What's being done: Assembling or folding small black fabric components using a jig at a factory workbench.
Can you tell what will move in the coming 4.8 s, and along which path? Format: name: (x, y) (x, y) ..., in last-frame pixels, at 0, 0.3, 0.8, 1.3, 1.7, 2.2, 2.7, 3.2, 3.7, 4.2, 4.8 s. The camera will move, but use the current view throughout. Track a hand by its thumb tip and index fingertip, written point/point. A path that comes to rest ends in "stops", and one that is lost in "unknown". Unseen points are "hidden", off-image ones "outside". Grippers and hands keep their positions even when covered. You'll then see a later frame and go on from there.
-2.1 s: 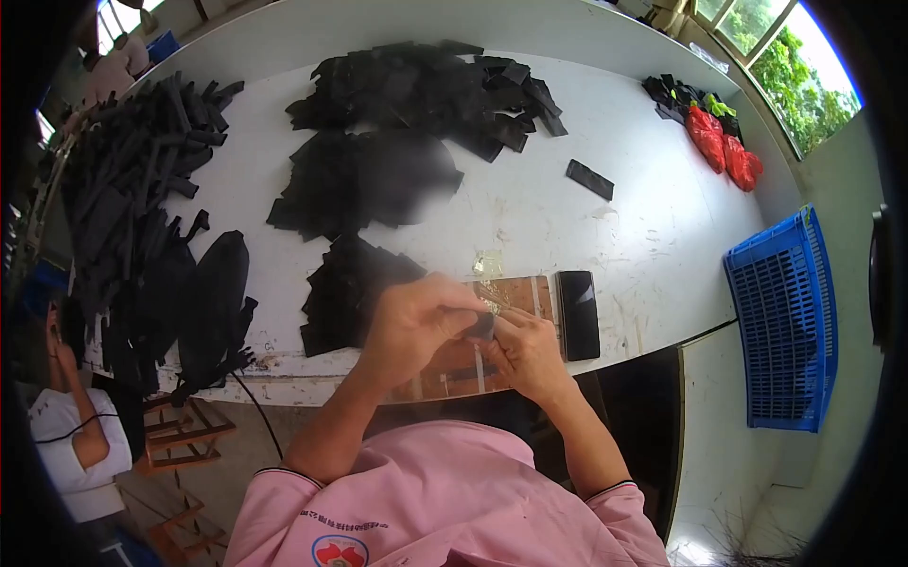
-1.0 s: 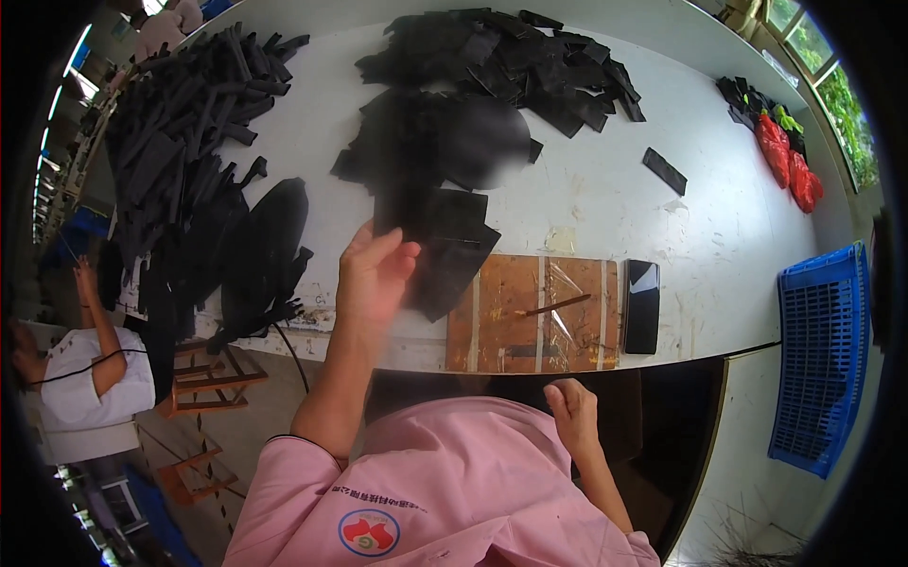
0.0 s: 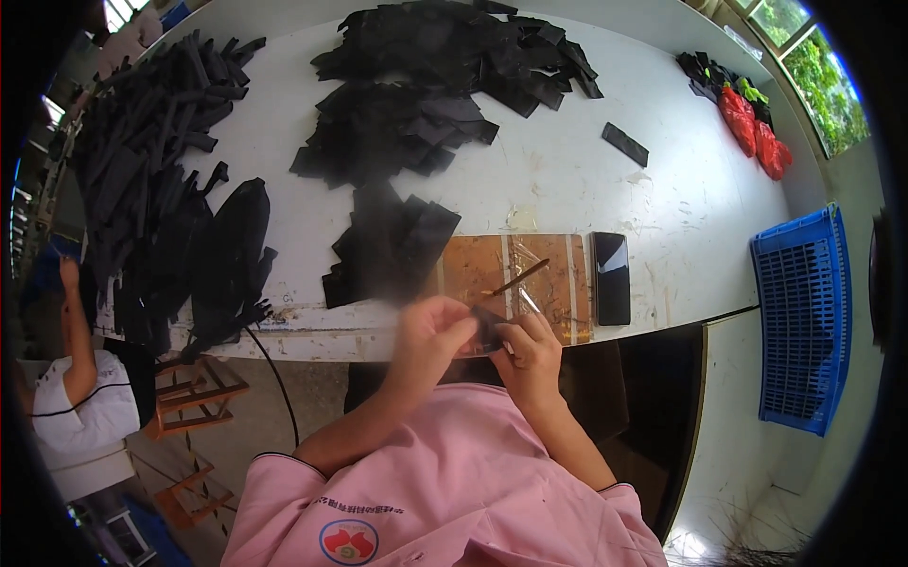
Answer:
small black fabric sleeve: (485, 329) (481, 316) (489, 294) (498, 318) (521, 314) (513, 272) (521, 282) (506, 267) (538, 280) (650, 246) hidden
left hand: (476, 316)/(472, 322) (475, 330)/(472, 326) (457, 306)/(455, 295) (486, 333)/(492, 304) (507, 302)/(502, 276) (489, 264)/(509, 249) (510, 278)/(507, 242) (520, 274)/(525, 262) (541, 287)/(544, 271) (438, 217)/(448, 212) (421, 210)/(413, 205)
right hand: (492, 340)/(501, 328) (495, 337)/(496, 324) (491, 322)/(490, 330) (517, 315)/(514, 327) (540, 316)/(541, 320) (534, 263)/(530, 286) (519, 263)/(513, 280) (513, 294)/(518, 276) (511, 294)/(518, 288) (580, 284)/(578, 292) (561, 389)/(567, 397)

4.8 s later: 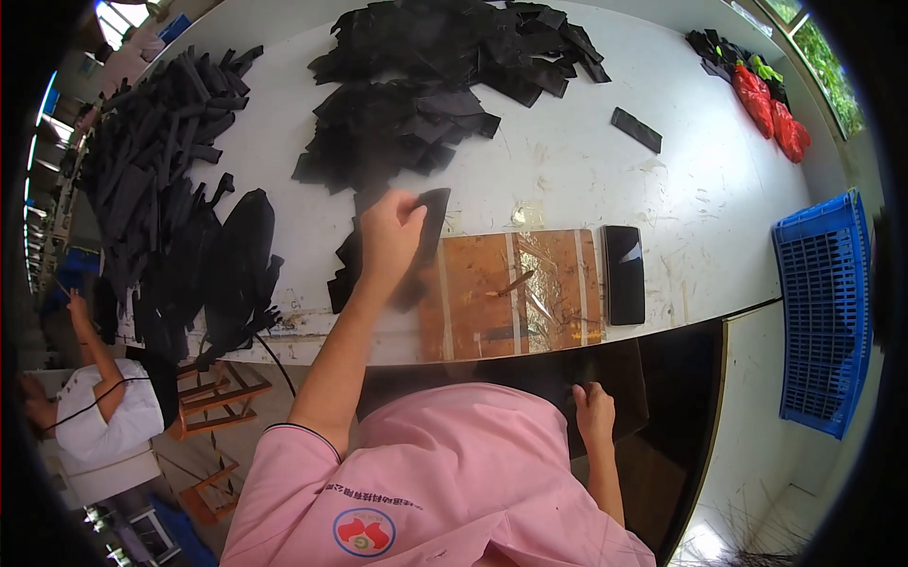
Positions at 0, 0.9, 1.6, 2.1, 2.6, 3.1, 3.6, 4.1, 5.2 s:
small black fabric sleeve: (428, 227) (485, 375) (468, 299) (475, 358) (517, 298) (516, 275) (506, 268) (514, 272) (529, 278)
left hand: (421, 210)/(413, 205) (461, 357)/(463, 354) (467, 330)/(458, 313) (468, 365)/(484, 329) (500, 313)/(499, 303) (491, 245)/(511, 240) (481, 259)/(498, 252) (506, 263)/(504, 234) (522, 282)/(525, 259)
right hand: (576, 388)/(582, 396) (496, 374)/(492, 355) (482, 326)/(484, 322) (499, 329)/(492, 334) (519, 309)/(530, 304) (537, 250)/(529, 278) (518, 255)/(513, 276) (526, 249)/(516, 261) (509, 293)/(525, 285)

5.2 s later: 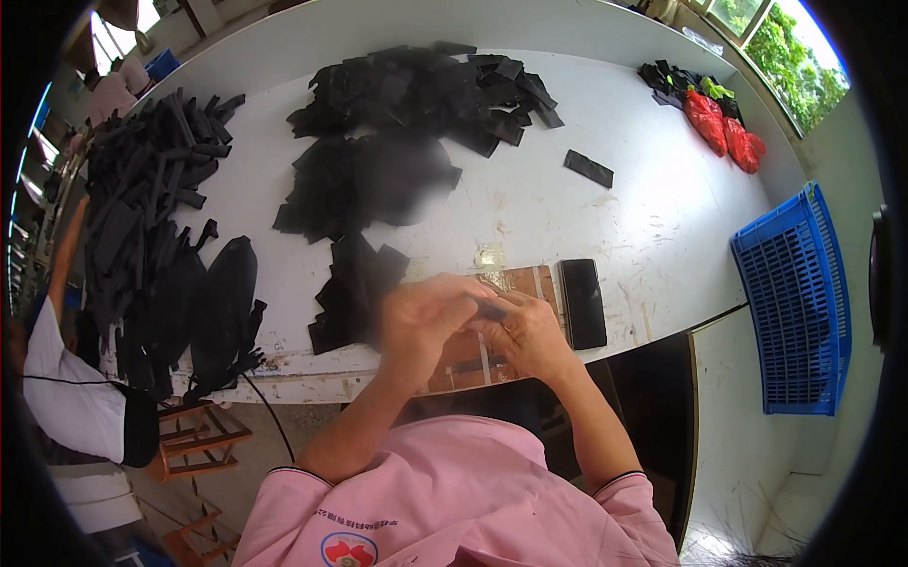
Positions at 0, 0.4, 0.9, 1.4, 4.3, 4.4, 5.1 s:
small black fabric sleeve: (490, 312) (469, 307) (593, 374) hidden hidden hidden hidden
small black fabric sleeve: hidden hidden hidden (371, 265) (473, 308) (473, 305) (483, 309)
left hand: (482, 314)/(483, 294) (444, 297)/(452, 288) (387, 259)/(374, 247) (335, 263)/(325, 250) (452, 287)/(468, 282) (449, 284)/(461, 282) (468, 307)/(472, 288)
right hand: (473, 327)/(488, 319) (465, 331)/(485, 326) (575, 386)/(570, 411) (469, 399)/(477, 388) (489, 285)/(478, 303) (486, 282)/(476, 299) (490, 296)/(489, 294)

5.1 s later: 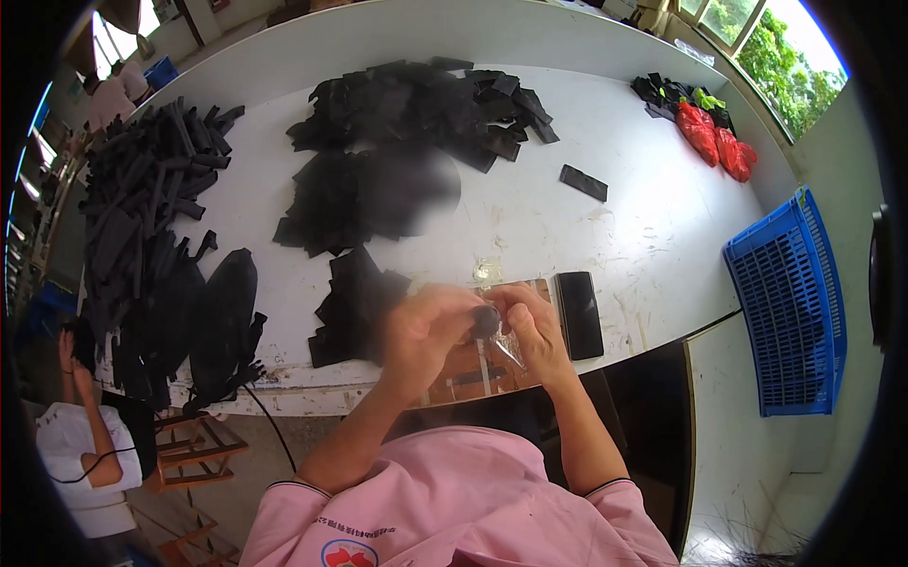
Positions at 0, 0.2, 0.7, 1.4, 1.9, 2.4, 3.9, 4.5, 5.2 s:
small black fabric sleeve: (484, 320) (464, 309) (496, 322) (477, 326) (607, 314) hidden hidden hidden hidden
small black fabric sleeve: hidden hidden hidden hidden hidden (310, 242) (452, 357) (452, 350) (502, 349)
left hand: (469, 319)/(473, 300) (452, 320)/(453, 304) (501, 336)/(498, 322) (460, 320)/(469, 305) (338, 264)/(326, 262) (301, 256)/(287, 246) (447, 364)/(444, 362) (432, 357)/(432, 340) (470, 332)/(487, 315)
right hand: (490, 308)/(488, 306) (473, 341)/(483, 323) (476, 344)/(473, 330) (482, 364)/(496, 360) (564, 347)/(560, 363) (528, 415)/(536, 415) (462, 372)/(464, 362) (462, 356)/(464, 365) (519, 315)/(521, 338)

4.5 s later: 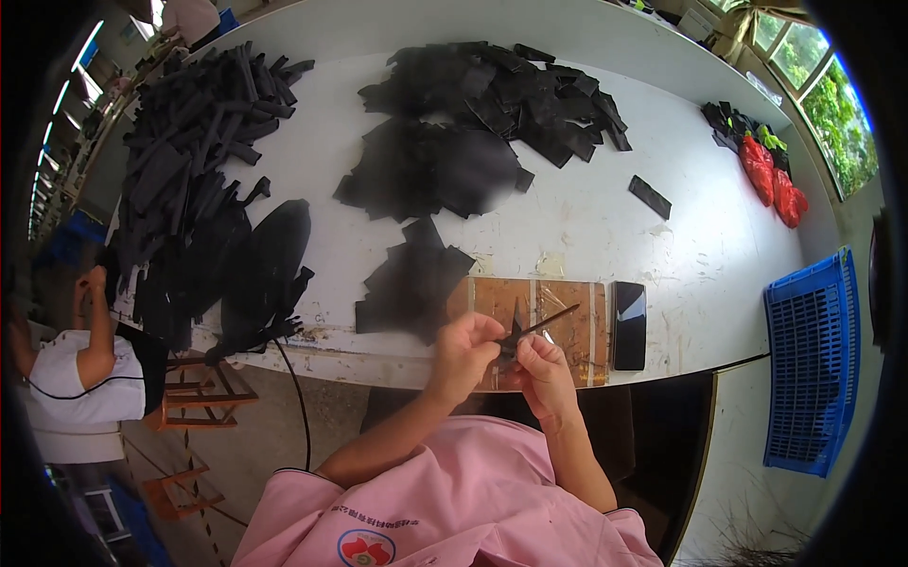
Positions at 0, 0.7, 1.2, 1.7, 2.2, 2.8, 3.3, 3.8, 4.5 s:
small black fabric sleeve: (511, 340) (580, 347) (563, 313) (556, 319) (561, 318) (547, 304) (570, 313) (546, 307) (564, 300)
left hand: (490, 343)/(493, 326) (557, 324)/(574, 311) (548, 306)/(559, 288) (531, 310)/(541, 298) (542, 308)/(547, 279) (560, 317)/(568, 306) (572, 318)/(570, 307) (540, 293)/(554, 284) (413, 307)/(418, 304)
right hand: (520, 347)/(520, 357) (602, 316)/(595, 339) (570, 305)/(564, 318) (554, 312)/(553, 324) (557, 304)/(548, 318) (545, 330)/(549, 323) (542, 328)/(544, 328) (534, 327)/(536, 329) (545, 321)/(552, 330)

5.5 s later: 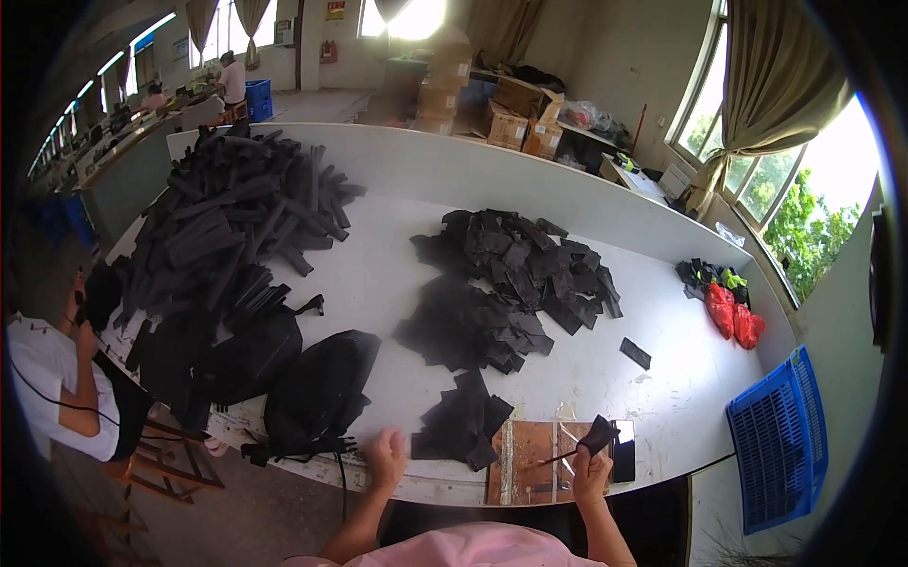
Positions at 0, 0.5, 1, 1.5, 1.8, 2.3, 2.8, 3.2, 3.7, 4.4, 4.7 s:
small black fabric sleeve: (597, 435) (603, 435) (604, 438) (604, 440) (602, 439) (589, 440) (583, 441) (585, 440) (586, 439) (600, 442) (670, 474)
right hand: (583, 446)/(580, 464) (585, 446)/(581, 466) (586, 448)/(584, 468) (588, 450)/(584, 468) (585, 449)/(582, 467) (578, 451)/(573, 465) (576, 450)/(572, 463) (577, 450)/(572, 463) (576, 451)/(573, 467) (592, 451)/(590, 464) (644, 472)/(633, 480)

